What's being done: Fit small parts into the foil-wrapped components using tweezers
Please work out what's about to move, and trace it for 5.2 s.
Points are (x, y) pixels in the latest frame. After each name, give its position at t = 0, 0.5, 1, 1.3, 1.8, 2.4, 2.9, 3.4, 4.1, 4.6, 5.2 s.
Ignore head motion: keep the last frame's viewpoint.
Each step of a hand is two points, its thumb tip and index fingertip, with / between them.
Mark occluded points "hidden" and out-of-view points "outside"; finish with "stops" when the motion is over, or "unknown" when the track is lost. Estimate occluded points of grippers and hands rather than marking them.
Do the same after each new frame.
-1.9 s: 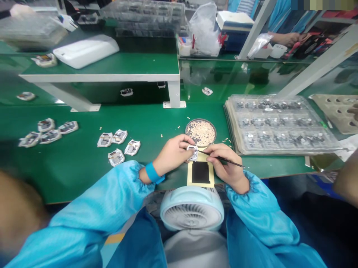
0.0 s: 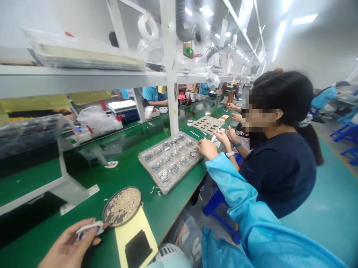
white plastic component shell: hidden hidden (108, 213) (85, 223) (88, 219) (94, 213) (96, 212) (94, 211) (95, 215) stops
black tweezers: hidden hidden (173, 147) (112, 186) (112, 199) (113, 196) (114, 195) (116, 193) (111, 199) (113, 198) (116, 197)
small electronic insert: hidden hidden (166, 151) (93, 204) (92, 214) hidden hidden hidden hidden hidden hidden
right hand: (198, 146)/(199, 145) (196, 147)/(199, 146) (166, 153)/(165, 150) (93, 205)/(95, 194) (94, 217)/(100, 217) (98, 211)/(104, 211) (99, 210)/(105, 210) (96, 213)/(105, 202) (97, 218)/(102, 209) (97, 215)/(101, 213) (102, 208)/(99, 209)

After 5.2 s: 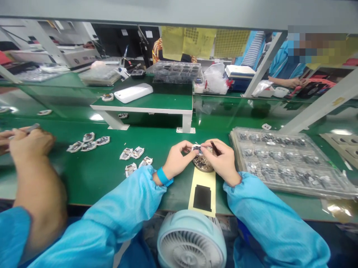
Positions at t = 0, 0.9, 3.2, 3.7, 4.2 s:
light blue portable fan: (191, 241) (191, 241) (190, 244) (182, 246) (177, 248)
right hand: (204, 147)/(201, 147) (201, 151)/(199, 149) (224, 247)/(222, 225) (217, 232)/(208, 216) (201, 209)/(195, 206)

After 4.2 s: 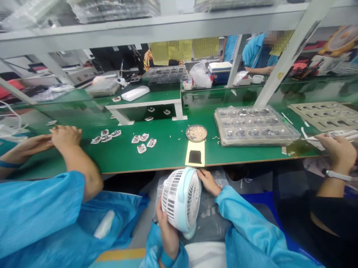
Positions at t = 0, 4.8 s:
light blue portable fan: (182, 199) (203, 174)
right hand: (196, 169)/(193, 172) (191, 117)/(191, 126)

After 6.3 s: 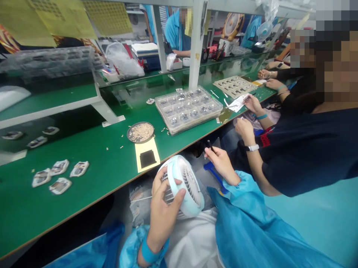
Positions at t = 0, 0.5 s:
black tweezers: (211, 147) (218, 150)
light blue portable fan: (182, 187) (190, 173)
left hand: (183, 185)/(180, 182) (201, 172)/(198, 159)

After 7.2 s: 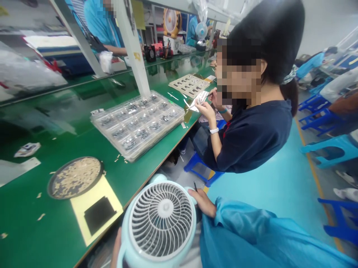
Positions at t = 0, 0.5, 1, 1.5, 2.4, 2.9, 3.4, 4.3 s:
light blue portable fan: (161, 222) (161, 221) (175, 199) (173, 182) (170, 180) (170, 181) (170, 177) (169, 176)
right hand: (191, 190)/(190, 199) (188, 188)/(186, 198) (198, 176)/(193, 177) (193, 163)/(189, 166) (191, 167)/(188, 168) (191, 166)/(188, 165) (191, 164)/(188, 164) (192, 161)/(189, 161)

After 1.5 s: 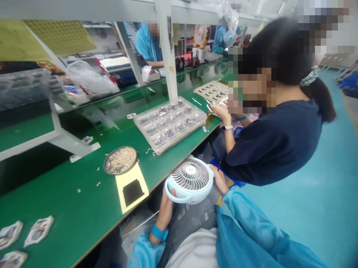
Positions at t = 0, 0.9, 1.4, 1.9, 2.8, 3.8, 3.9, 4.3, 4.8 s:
light blue portable fan: (190, 180) (187, 178) (187, 178) (187, 175) (187, 173) (188, 174) (187, 174) (183, 177) (183, 180)
left hand: (173, 188)/(171, 178) (165, 183)/(168, 179) (166, 189)/(167, 181) (167, 183)/(168, 180) (166, 180)/(166, 175) (174, 202)/(170, 193) (176, 199)/(169, 187) (174, 198)/(163, 185) (174, 208)/(161, 193)
right hand: (211, 165)/(206, 168) (208, 169)/(205, 170) (208, 168)/(206, 167) (208, 166)/(206, 166) (210, 163)/(206, 163) (207, 163)/(206, 169) (207, 164)/(207, 170) (204, 167)/(205, 173) (204, 172)/(203, 175)

